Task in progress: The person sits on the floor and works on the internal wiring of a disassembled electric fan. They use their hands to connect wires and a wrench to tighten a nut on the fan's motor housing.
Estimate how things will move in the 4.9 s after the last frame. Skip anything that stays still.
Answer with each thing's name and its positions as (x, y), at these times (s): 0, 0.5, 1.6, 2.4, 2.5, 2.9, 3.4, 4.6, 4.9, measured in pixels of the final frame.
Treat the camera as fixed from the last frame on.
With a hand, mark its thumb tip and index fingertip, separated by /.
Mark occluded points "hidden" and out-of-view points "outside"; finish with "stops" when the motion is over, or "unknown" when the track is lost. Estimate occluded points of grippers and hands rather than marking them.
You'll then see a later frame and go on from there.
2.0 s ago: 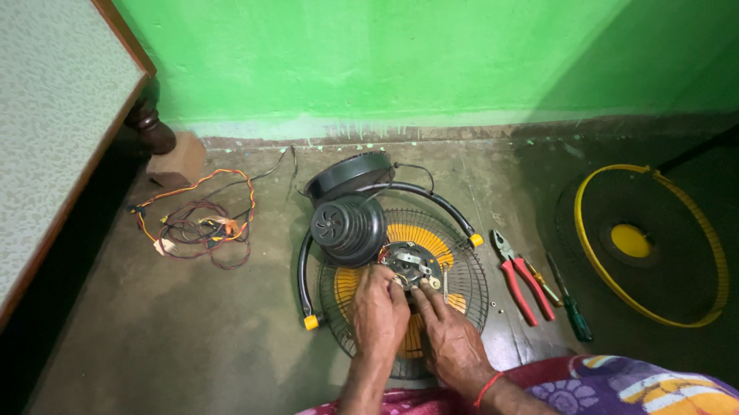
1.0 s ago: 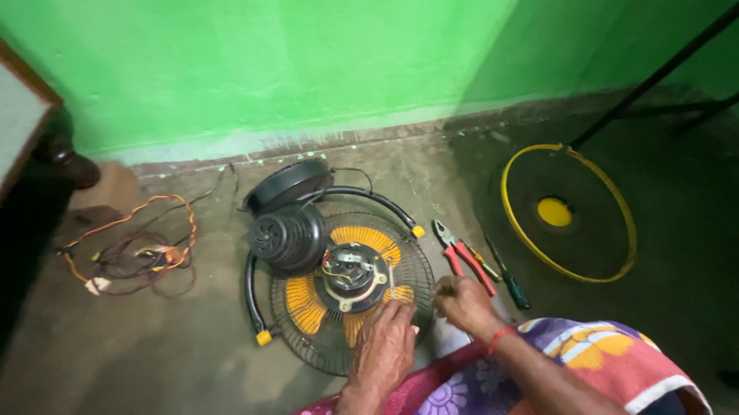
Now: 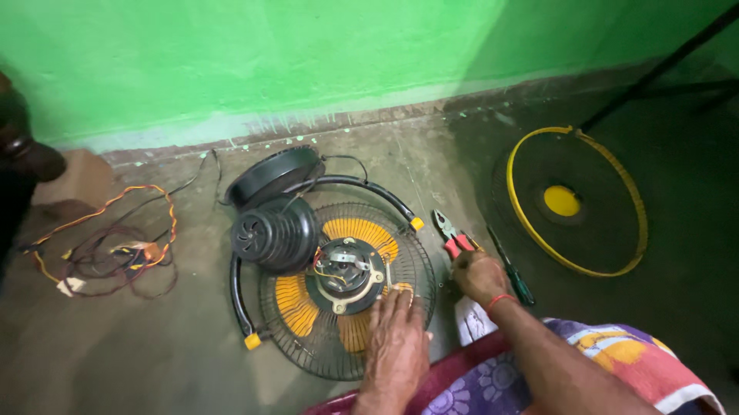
black electric fan with yellow blades: (335, 263) (328, 255) (327, 264) (320, 265) (318, 265) stops
left hand: (427, 335)/(415, 298) (352, 327)/(313, 299) (327, 337)/(281, 317) (335, 329)/(278, 302) (334, 327)/(278, 295) (340, 346)/(304, 282) (344, 320)/(304, 278) (351, 325)/(310, 276) (353, 324)/(311, 277)
right hand: (456, 270)/(455, 266) (408, 277)/(411, 255) (391, 318)/(393, 291) (371, 269)/(370, 264) (359, 260)/(358, 253) (329, 249)/(335, 242) (327, 253)/(332, 246) (334, 255)/(341, 245) (338, 254)/(337, 240)

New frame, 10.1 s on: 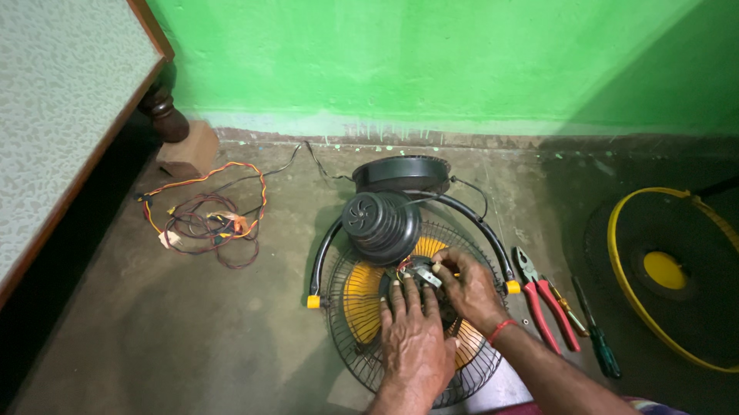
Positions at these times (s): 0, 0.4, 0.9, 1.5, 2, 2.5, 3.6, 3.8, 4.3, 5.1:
small metal nut: (435, 263) (435, 264) (436, 264) (437, 263) (450, 265) (509, 286) hidden hidden hidden (516, 325)
left hand: (457, 343)/(421, 284) (458, 343)/(420, 285) (458, 342)/(421, 284) (457, 343)/(421, 286) (457, 345)/(421, 287) (458, 338)/(427, 284) (472, 325)/(462, 289) (444, 319)/(426, 287) (443, 326)/(415, 285) (440, 334)/(410, 289)
right hand: (436, 268)/(437, 261) (435, 269)/(441, 261) (435, 269)/(440, 261) (437, 267)/(434, 260) (453, 269)/(449, 264) (519, 291)/(512, 288) (542, 319)/(538, 310) (537, 313)/(537, 307) (468, 286)/(471, 280) (432, 287)/(433, 273)

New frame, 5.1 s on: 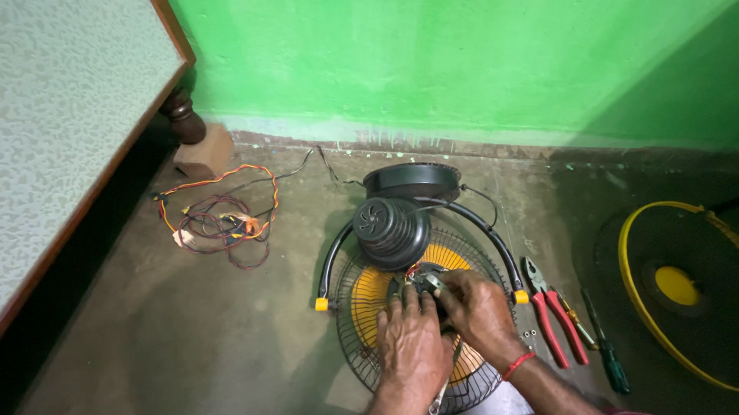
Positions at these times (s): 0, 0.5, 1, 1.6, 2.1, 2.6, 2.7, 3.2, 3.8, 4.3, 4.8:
small flat metal bracket: (433, 281) (431, 283) (428, 284) (431, 279) (430, 279) (433, 279) (432, 279) (435, 279) (450, 285) (545, 297) (541, 327)
left hand: (449, 340)/(420, 294) (434, 340)/(418, 286) (428, 334)/(417, 284) (433, 334)/(417, 284) (429, 336)/(417, 285) (438, 331)/(416, 281) (433, 333)/(417, 283) (437, 330)/(417, 286) (439, 330)/(416, 289) (474, 341)/(453, 290) (488, 366)/(479, 306)
right hand: (442, 293)/(443, 279) (444, 293)/(441, 280) (443, 296)/(439, 282) (441, 289)/(441, 276) (440, 288)/(440, 277) (443, 290)/(442, 277) (442, 290)/(440, 278) (443, 289)/(443, 277) (459, 298)/(460, 286) (552, 300)/(559, 292) (552, 336)/(553, 330)

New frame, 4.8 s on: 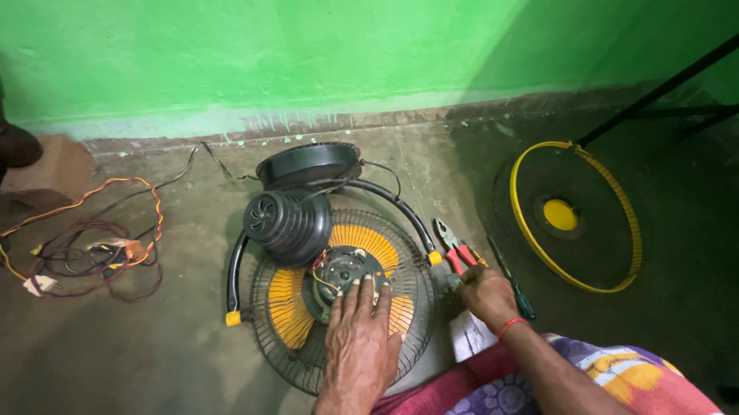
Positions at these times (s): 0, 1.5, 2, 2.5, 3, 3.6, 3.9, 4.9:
silver ring wrench: (368, 348) (368, 348) (368, 348) (368, 348) (368, 348) (368, 348) (375, 328) (436, 312)
left hand: (400, 336)/(383, 281) (349, 376)/(321, 331) (346, 404)/(311, 366) (355, 399)/(324, 371) (342, 397)/(317, 369) (366, 380)/(347, 366) (355, 377)/(345, 358) (389, 367)/(392, 346)
right hand: (463, 287)/(464, 280) (478, 294)/(478, 276) (477, 285)/(477, 272) (474, 302)/(472, 294) (467, 308)/(465, 301) (445, 322)/(445, 306) (441, 326)/(439, 312) (445, 304)/(433, 301)

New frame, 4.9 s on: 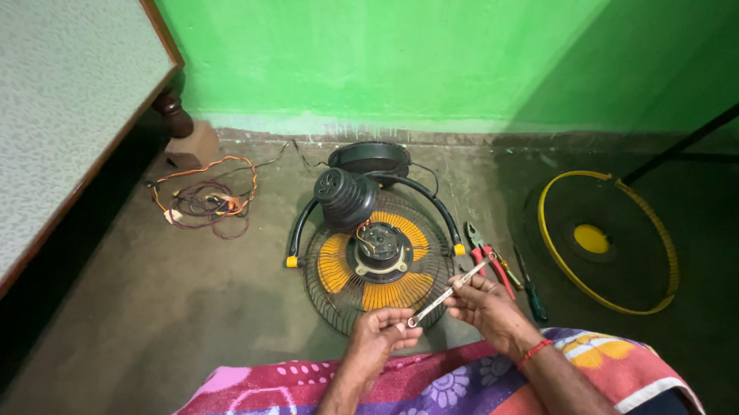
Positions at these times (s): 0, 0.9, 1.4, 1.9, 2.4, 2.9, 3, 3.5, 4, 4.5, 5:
silver ring wrench: (451, 290) (439, 299) (442, 296) (441, 295) (438, 295) (434, 294) (434, 293) (431, 292) (430, 290) (439, 291) (446, 303)
left hand: (404, 327)/(410, 314) (391, 331)/(398, 318) (399, 328)/(400, 314) (398, 326)/(400, 314) (390, 320)/(394, 308) (386, 318)/(389, 305) (384, 318)/(387, 305) (382, 313)/(385, 301) (374, 306)/(381, 312) (385, 311)/(392, 319) (390, 322)/(392, 319)
right hand: (459, 284)/(450, 282) (445, 296)/(435, 293) (447, 299)/(438, 288) (449, 297)/(438, 287) (452, 294)/(441, 282) (454, 292)/(443, 280) (455, 291)/(443, 280) (455, 290)/(444, 277) (455, 285)/(446, 286) (450, 286)/(439, 286) (446, 292)/(436, 297)

